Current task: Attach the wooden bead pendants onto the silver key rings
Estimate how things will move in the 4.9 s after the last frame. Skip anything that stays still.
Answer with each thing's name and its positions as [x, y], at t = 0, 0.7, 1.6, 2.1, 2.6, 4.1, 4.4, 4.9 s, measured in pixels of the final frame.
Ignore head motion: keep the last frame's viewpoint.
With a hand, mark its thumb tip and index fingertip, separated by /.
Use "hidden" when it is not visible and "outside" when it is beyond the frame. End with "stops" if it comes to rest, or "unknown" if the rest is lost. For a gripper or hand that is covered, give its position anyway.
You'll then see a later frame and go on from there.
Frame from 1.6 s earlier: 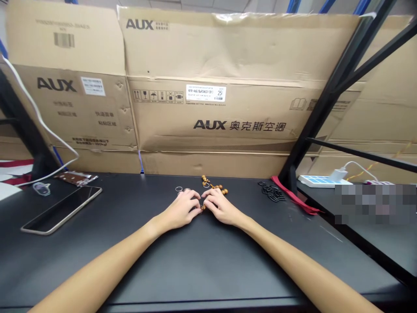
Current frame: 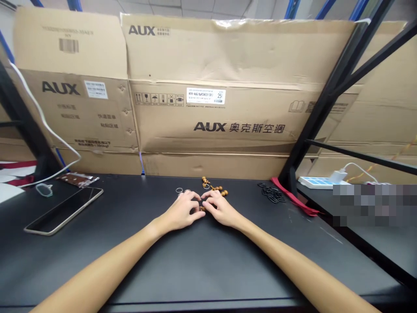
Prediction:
silver key ring: hidden hidden [201, 205] [201, 210] [201, 215] hidden hidden [200, 203]

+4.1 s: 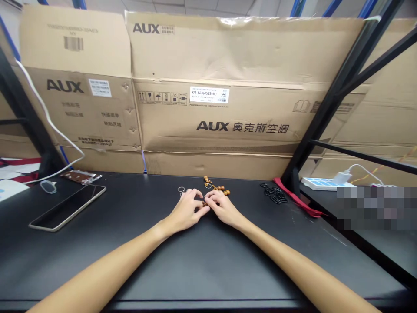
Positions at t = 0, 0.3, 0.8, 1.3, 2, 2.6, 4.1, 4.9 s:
wooden bead pendant: [204, 204] [205, 202] [204, 203] [211, 197] hidden hidden hidden hidden
wooden bead pendant: [207, 179] [207, 179] [207, 179] [207, 179] [207, 179] [212, 187] [211, 206] [204, 207]
silver key ring: [207, 184] [207, 184] [207, 184] [207, 184] [207, 184] [211, 196] [202, 209] [201, 206]
left hand: [208, 208]/[203, 215] [206, 207]/[204, 213] [208, 207]/[199, 217] [202, 202]/[201, 211] [196, 200]/[200, 193] [209, 204]/[210, 205] [200, 209]/[203, 210] [202, 208]/[205, 207]
right hand: [205, 198]/[206, 208] [206, 196]/[209, 207] [205, 198]/[207, 208] [214, 192]/[215, 203] [211, 199]/[210, 194] [218, 196]/[215, 196] [206, 207]/[207, 210] [204, 205]/[205, 212]

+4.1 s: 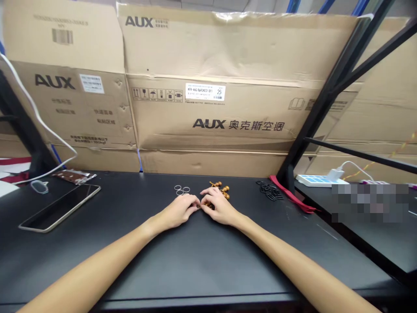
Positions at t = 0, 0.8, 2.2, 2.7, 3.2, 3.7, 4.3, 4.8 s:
left hand: [197, 207]/[200, 208] [199, 207]/[201, 205] [200, 208]/[198, 211] [200, 209]/[199, 211] [199, 208]/[198, 211] [197, 204]/[195, 209] [190, 202]/[193, 191] [188, 198]/[189, 187]
right hand: [203, 205]/[204, 208] [201, 203]/[202, 210] [204, 200]/[205, 207] [205, 200]/[206, 206] [204, 200]/[205, 206] [209, 194]/[209, 200] [203, 204]/[205, 189] [205, 201]/[206, 187]

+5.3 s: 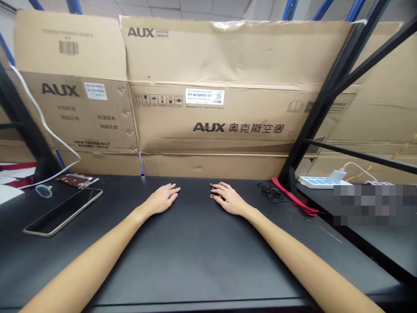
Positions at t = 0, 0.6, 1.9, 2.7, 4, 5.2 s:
wooden bead pendant: hidden hidden [223, 196] [223, 196] [211, 202] [206, 208]
left hand: [177, 194]/[179, 189] [192, 205]/[191, 195] [198, 212]/[197, 199] [198, 210]/[197, 200] [192, 205]/[197, 205] [197, 206]/[196, 210]
right hand: [215, 197]/[211, 192] [207, 202]/[203, 193] [200, 215]/[198, 200] [200, 214]/[198, 199] [218, 205]/[211, 201] [206, 208]/[207, 211]

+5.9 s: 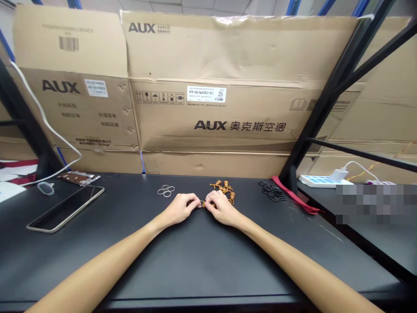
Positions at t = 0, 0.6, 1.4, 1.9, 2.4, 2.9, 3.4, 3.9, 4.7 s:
wooden bead pendant: [205, 204] [204, 206] [204, 205] [203, 207] [203, 206] [202, 206] [203, 205] [203, 202] [199, 176]
silver key ring: [199, 204] [200, 206] [201, 205] [200, 205] [200, 205] [200, 206] [199, 204] [198, 202] [192, 177]
left hand: [200, 201]/[201, 207] [201, 203]/[202, 207] [203, 209]/[200, 212] [201, 209]/[199, 213] [202, 208]/[199, 211] [200, 207]/[198, 211] [201, 208]/[199, 212] [200, 209]/[196, 210] [198, 206]/[198, 198]

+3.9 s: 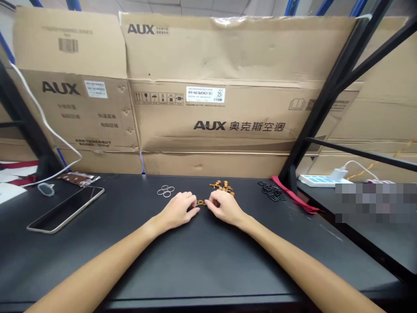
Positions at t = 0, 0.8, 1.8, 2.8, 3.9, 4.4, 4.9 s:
wooden bead pendant: [203, 203] [198, 177] stops
wooden bead pendant: hidden [223, 191] [223, 191] [207, 200] stops
silver key ring: [197, 203] [191, 177] stops
silver key ring: [167, 194] [167, 194] [168, 195] [194, 204] [196, 205] stops
left hand: [199, 210]/[195, 210] [197, 207]/[197, 198] [196, 207]/[193, 197] [196, 205]/[199, 203] [197, 204]/[195, 208] stops

